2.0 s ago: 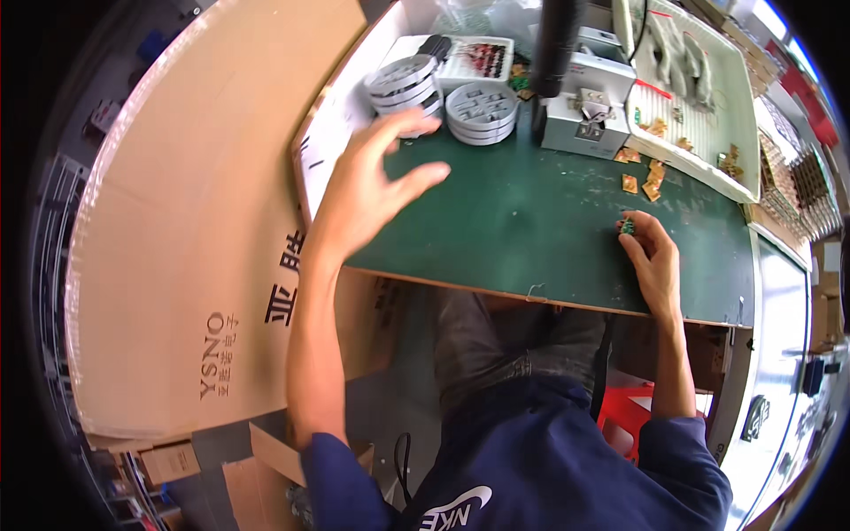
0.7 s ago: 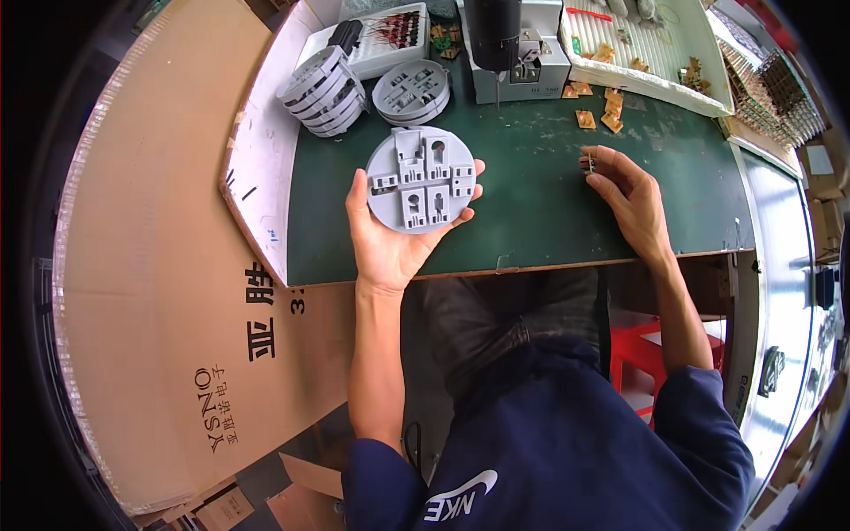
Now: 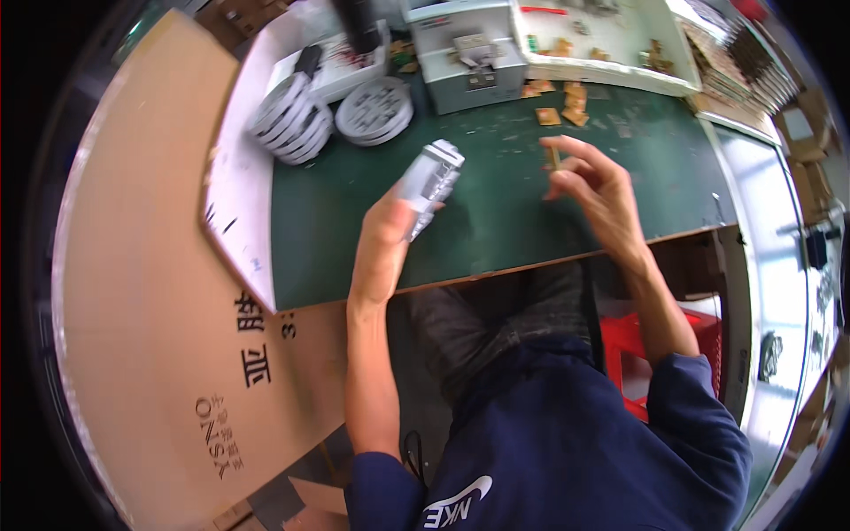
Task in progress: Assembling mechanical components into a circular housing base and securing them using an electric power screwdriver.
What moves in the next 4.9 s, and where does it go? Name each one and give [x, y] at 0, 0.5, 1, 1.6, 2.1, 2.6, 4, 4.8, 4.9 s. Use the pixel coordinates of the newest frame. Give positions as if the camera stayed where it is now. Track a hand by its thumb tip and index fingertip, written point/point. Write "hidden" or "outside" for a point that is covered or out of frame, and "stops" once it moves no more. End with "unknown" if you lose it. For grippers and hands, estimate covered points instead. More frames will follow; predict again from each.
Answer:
round grey plastic housing: [429, 189] [482, 181] stops
small green and tan circuit board: [554, 158] [559, 176] [524, 171] [515, 167] [482, 148] [466, 152] stops
black electric screwdriver: [356, 23] [356, 23] [356, 23] [356, 23] [356, 23] [356, 23] [482, 8] [465, 58] [464, 60]
left hand: [405, 201]/[430, 163] [533, 200]/[519, 177] [503, 190]/[492, 177] [488, 182]/[470, 157] [516, 213]/[439, 138] [513, 217]/[450, 139] [506, 216]/[457, 157] stops
right hand: [551, 177]/[540, 144] [555, 191]/[540, 154] [526, 191]/[514, 161] [514, 185]/[507, 158] [489, 162]/[480, 132] [478, 163]/[465, 138] outside [408, 36]/[426, 33] [403, 36]/[421, 33]

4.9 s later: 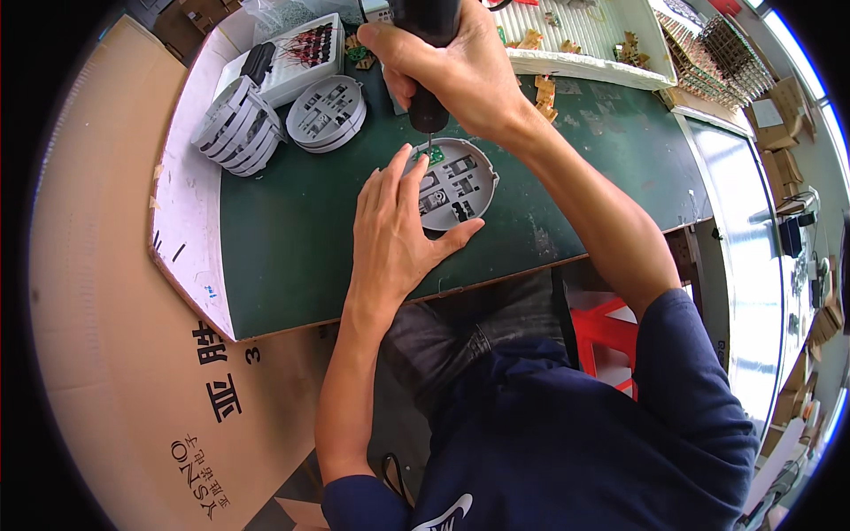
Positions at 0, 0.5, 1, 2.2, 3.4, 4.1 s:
round grey plastic housing: [452, 185] [452, 185] [452, 192] [741, 218] [749, 270] [749, 270]
round grey plastic housing: [325, 110] [325, 110] [325, 110] [420, 175] [372, 230] [435, 183]
small green and tan circuit board: hidden hidden hidden hidden [528, 125] [504, 165]
black electric screwdriver: [429, 53] [413, 57] [400, 39] [304, 9] stops
left hand: [481, 225]/[419, 159] [481, 226]/[418, 158] [475, 235]/[415, 161] [447, 207]/[400, 139] [290, 219]/[389, 168] [478, 208]/[432, 149]
right hand: [359, 25]/[381, 21] [347, 51]/[365, 38] [334, 42]/[363, 46] [755, 212]/[761, 209] [524, 130]/[508, 116] [500, 192]/[487, 145]

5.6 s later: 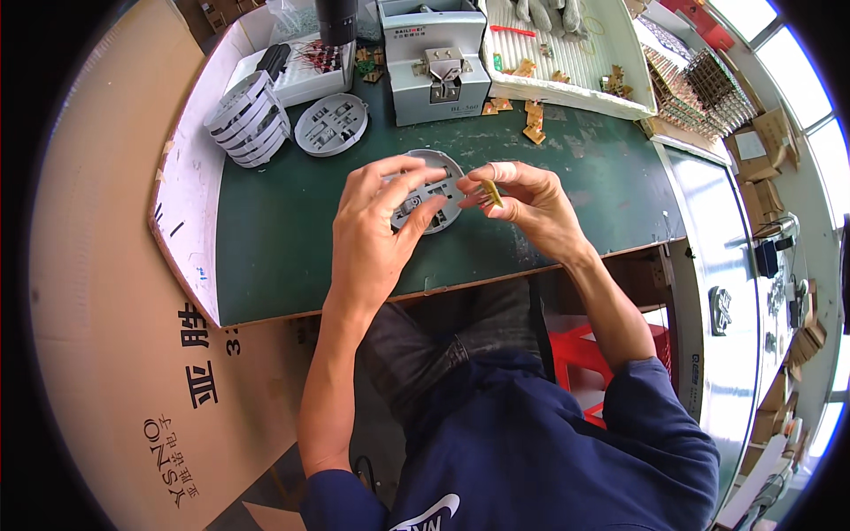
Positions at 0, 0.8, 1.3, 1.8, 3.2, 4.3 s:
small green and tan circuit board: [489, 192] [408, 160] [410, 165] [403, 166] [412, 163] [412, 163]
black electric screwdriver: [337, 20] [337, 20] [337, 20] [326, 21] [417, 66] [400, 43]
left hand: [443, 206]/[436, 173] [455, 219]/[402, 162] [451, 219]/[403, 168] [451, 221]/[395, 171] [453, 218]/[402, 168] [444, 216]/[400, 159]
right hand: [483, 214]/[467, 176] [423, 167]/[411, 144] [429, 166]/[417, 133] outside [372, 51]/[388, 43] [352, 65]/[353, 27]

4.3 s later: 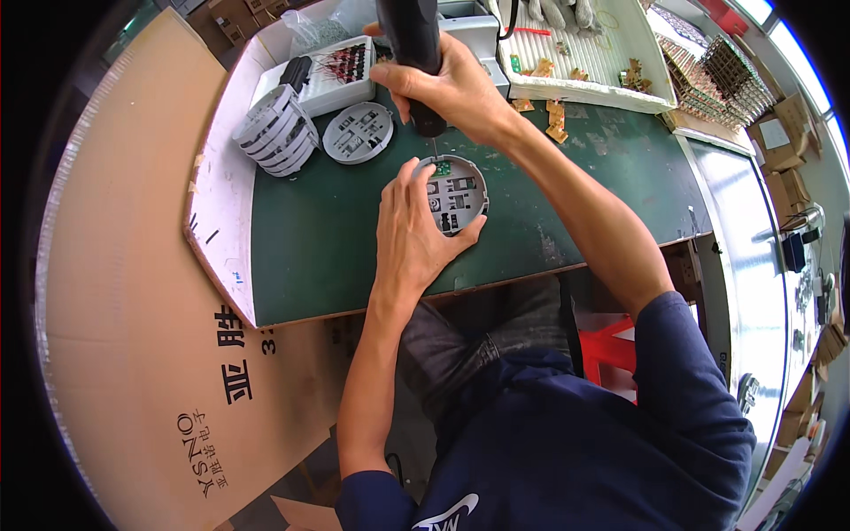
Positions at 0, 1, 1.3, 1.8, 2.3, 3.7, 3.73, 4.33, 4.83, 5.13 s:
round grey plastic housing: [448, 195] [697, 316] [753, 355] stops
round grey plastic housing: [357, 133] [388, 139] [417, 179] [391, 208] [385, 217] [327, 510] [329, 529] hidden hidden hidden
round grey plastic housing: [266, 117] [266, 117] [266, 117] [266, 117] [266, 117] [266, 117] [266, 117] [266, 117] [274, 109] [238, 158]
small green and tan circuit board: hidden hidden [556, 130] [562, 143] [565, 133] [548, 152] [545, 153] [540, 162] stops
left hand: [472, 218]/[427, 164] [409, 163]/[371, 126] [440, 210]/[400, 156] [320, 207]/[408, 168] [314, 212]/[399, 175] outside/[315, 492] outside/[314, 516] [256, 299]/[230, 243] [293, 99]/[268, 113] [191, 157]/[242, 119]
right hand: [372, 78]/[370, 40] [723, 202]/[732, 180] [552, 141]/[553, 117] [564, 141]/[548, 129] [560, 143]/[553, 116] [550, 160]/[540, 140] [549, 160]/[539, 140] [540, 174]/[538, 149] stops

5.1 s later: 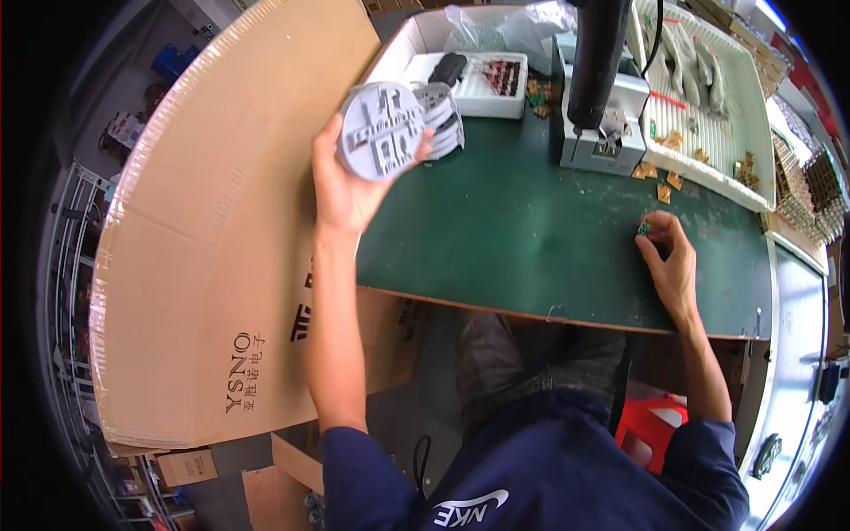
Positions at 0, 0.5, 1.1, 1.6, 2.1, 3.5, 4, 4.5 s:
round grey plastic housing: [381, 130] [468, 207] [454, 251] [310, 502] hidden hidden hidden hidden
round grey plastic housing: [430, 106] [430, 106] [430, 106] [430, 106] [430, 106] [461, 201] [476, 205] [575, 229]
small green and tan circuit board: [644, 228] [637, 229] [634, 226] [641, 221] [636, 227] [637, 231] [642, 226] [631, 215]
left hand: [338, 113]/[393, 96] [407, 178]/[490, 170] [383, 250]/[478, 220] [311, 528]/[294, 500] [300, 427]/[323, 375] [406, 183]/[469, 168] [435, 184]/[486, 172] [595, 259]/[577, 198]
right hand: [641, 239]/[647, 216] [636, 241]/[640, 216] [636, 238]/[640, 214] [643, 226]/[642, 205] [635, 238]/[637, 215] [635, 243]/[641, 218] [639, 239]/[643, 214] [626, 233]/[624, 202]

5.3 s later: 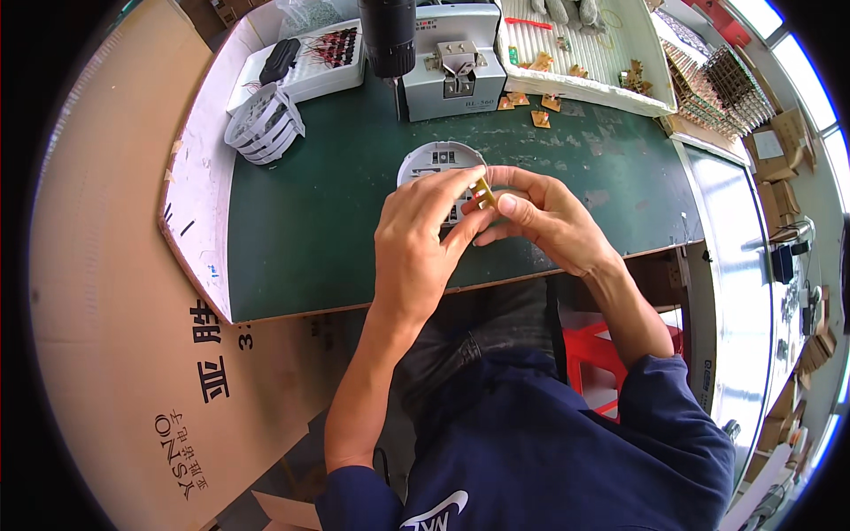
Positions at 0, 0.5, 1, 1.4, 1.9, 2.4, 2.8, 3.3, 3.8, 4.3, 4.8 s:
small green and tan circuit board: [483, 192] [487, 204] [485, 185] [442, 152] stops
black electric screwdriver: [388, 36] [388, 36] [388, 36] [388, 36] [388, 36] [388, 36] [388, 36] [465, 20] [463, 37] [456, 65] [447, 73]
left hand: [482, 211]/[473, 167] [474, 212]/[473, 198] [470, 224]/[430, 174] [479, 217]/[420, 148] [479, 212]/[427, 155] stops
right hand: [500, 197]/[470, 180] [493, 220]/[474, 195] [494, 202]/[479, 171] [457, 155]/[447, 131] [455, 160]/[445, 138] [462, 163]/[456, 146] outside outside outside [405, 36]/[408, 24] [396, 54]/[408, 51]

